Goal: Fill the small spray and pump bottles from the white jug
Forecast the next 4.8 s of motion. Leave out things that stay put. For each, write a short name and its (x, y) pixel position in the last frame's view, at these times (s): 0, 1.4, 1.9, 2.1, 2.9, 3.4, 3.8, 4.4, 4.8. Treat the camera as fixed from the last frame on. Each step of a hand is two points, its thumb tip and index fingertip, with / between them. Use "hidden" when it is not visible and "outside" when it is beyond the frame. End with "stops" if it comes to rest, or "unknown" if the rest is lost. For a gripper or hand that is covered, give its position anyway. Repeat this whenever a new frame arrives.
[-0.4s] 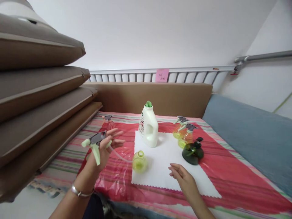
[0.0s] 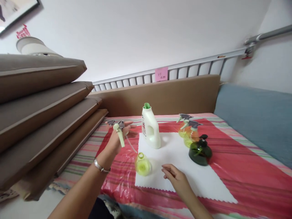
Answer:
clear yellow-green spray bottle body: (143, 165) (143, 165) (143, 165) (143, 165) (143, 165) (144, 167) (143, 165) (162, 172) (163, 170)
green and grey trigger spray head with tube: (120, 128) (137, 149) (140, 155) (140, 156) (138, 155) (138, 156) (138, 154) (141, 156) (142, 147)
left hand: (131, 127)/(132, 122) (143, 144)/(144, 149) (146, 152)/(146, 152) (146, 153)/(145, 153) (146, 153)/(145, 155) (147, 160)/(144, 154) (144, 157)/(142, 153) (162, 163)/(158, 152) (152, 154)/(149, 145)
right hand: (164, 169)/(162, 167) (165, 175)/(163, 174) (160, 179)/(157, 177) (160, 179)/(157, 178) (161, 180)/(157, 179) (159, 181)/(156, 180) (158, 181)/(155, 180) (172, 174)/(164, 159) (176, 174)/(168, 158)

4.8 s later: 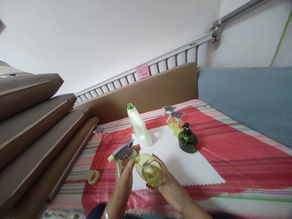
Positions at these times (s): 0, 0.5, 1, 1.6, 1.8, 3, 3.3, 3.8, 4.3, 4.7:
clear yellow-green spray bottle body: (150, 170) (153, 171) (155, 178) (147, 172) (148, 169) (151, 167) (151, 170) (150, 166) stops
green and grey trigger spray head with tube: (122, 153) (125, 152) (128, 152) (117, 152) (117, 152) (117, 157) stops
left hand: (132, 158)/(131, 148) (134, 154)/(138, 149) (137, 155)/(141, 152) (127, 154)/(130, 151) (126, 153)/(130, 149) (127, 155)/(126, 152) (129, 156)/(128, 153) (131, 157)/(129, 156) (126, 155)/(123, 155) (129, 156)/(126, 156)
right hand: (159, 172)/(154, 156) (161, 166)/(153, 159) (161, 162)/(145, 181) (158, 178)/(148, 168) (159, 175)/(150, 163) (159, 178)/(158, 156) (162, 164)/(152, 163) (158, 173)/(157, 156) (155, 181)/(158, 157) (156, 179)/(158, 158)

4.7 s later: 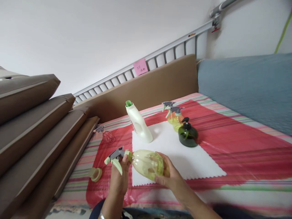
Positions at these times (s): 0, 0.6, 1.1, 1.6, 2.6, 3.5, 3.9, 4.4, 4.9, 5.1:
clear yellow-green spray bottle body: (148, 164) (147, 169) (147, 170) (147, 174) (148, 178) (146, 177) (149, 175) (146, 176) stops
green and grey trigger spray head with tube: (116, 156) (116, 158) (117, 158) (118, 157) (145, 168) (149, 166) (156, 158) (148, 162) stops
left hand: (128, 154)/(125, 154) (127, 156)/(125, 154) (128, 157)/(127, 155) (129, 157)/(127, 156) (149, 169)/(146, 163) (156, 181)/(149, 166) (156, 183)/(149, 167) stops
right hand: (155, 176)/(157, 154) (154, 179)/(151, 159) (159, 161)/(148, 166) (158, 165)/(147, 172) (154, 171)/(149, 159) (144, 171)/(149, 170) (158, 181)/(162, 165) (146, 166)/(147, 160) (147, 165)/(150, 165) (146, 165)/(149, 166)

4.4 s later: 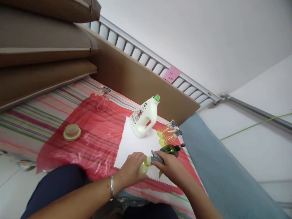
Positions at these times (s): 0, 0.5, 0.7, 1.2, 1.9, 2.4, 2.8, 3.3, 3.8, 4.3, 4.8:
clear yellow-green spray bottle body: (142, 167) (141, 165) (141, 165) (139, 167) (137, 166) (136, 167) (134, 167) stops
green and grey trigger spray head with tube: (158, 159) (155, 160) (153, 159) (148, 159) (147, 160) (145, 159) (144, 159) (143, 159) stops
left hand: (147, 178)/(149, 159) (146, 176)/(147, 160) (147, 177)/(148, 159) (147, 179)/(147, 159) (152, 171)/(148, 161) (152, 172)/(149, 163) (150, 172)/(148, 162) (149, 171)/(149, 166) (149, 174)/(150, 165) (151, 174)/(149, 160) (152, 174)/(148, 159)
right hand: (155, 162)/(154, 157) (153, 160)/(155, 162) (152, 160)/(154, 162) (150, 162)/(152, 162) (148, 156)/(148, 149) (147, 158)/(147, 148) stops

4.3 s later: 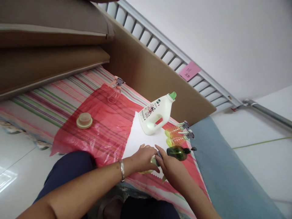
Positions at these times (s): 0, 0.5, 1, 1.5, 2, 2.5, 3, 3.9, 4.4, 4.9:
clear yellow-green spray bottle body: (146, 164) (146, 164) (144, 165) (145, 165) (171, 168) (186, 171) (186, 170) (184, 167) stops
green and grey trigger spray head with tube: (160, 158) (158, 157) (158, 159) (159, 158) (197, 174) (208, 173) (209, 170) (198, 164) stops
left hand: (160, 173)/(158, 159) (160, 173)/(157, 158) (158, 173)/(158, 164) (160, 172)/(159, 165) (156, 159)/(157, 147) (155, 156)/(155, 146) (155, 155)/(156, 146) (153, 155)/(152, 143) (147, 144)/(146, 135) unknown
right hand: (158, 156)/(156, 146) (158, 157)/(156, 146) (157, 155)/(156, 146) (158, 156)/(156, 146) (187, 161)/(184, 158) (208, 168)/(209, 170) (207, 167)/(210, 168) unknown

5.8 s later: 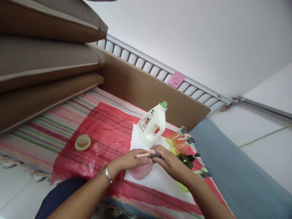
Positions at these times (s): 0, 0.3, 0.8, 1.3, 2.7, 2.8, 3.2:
clear pink spray bottle with pink and grey trigger: (143, 166) (143, 166) (141, 164) (140, 162) (143, 159) stops
left hand: (149, 162)/(152, 157) (154, 162)/(155, 159) (155, 158)/(154, 158) (155, 159)/(155, 157) (156, 162)/(156, 156) (155, 161)/(156, 159) (156, 164)/(155, 161)

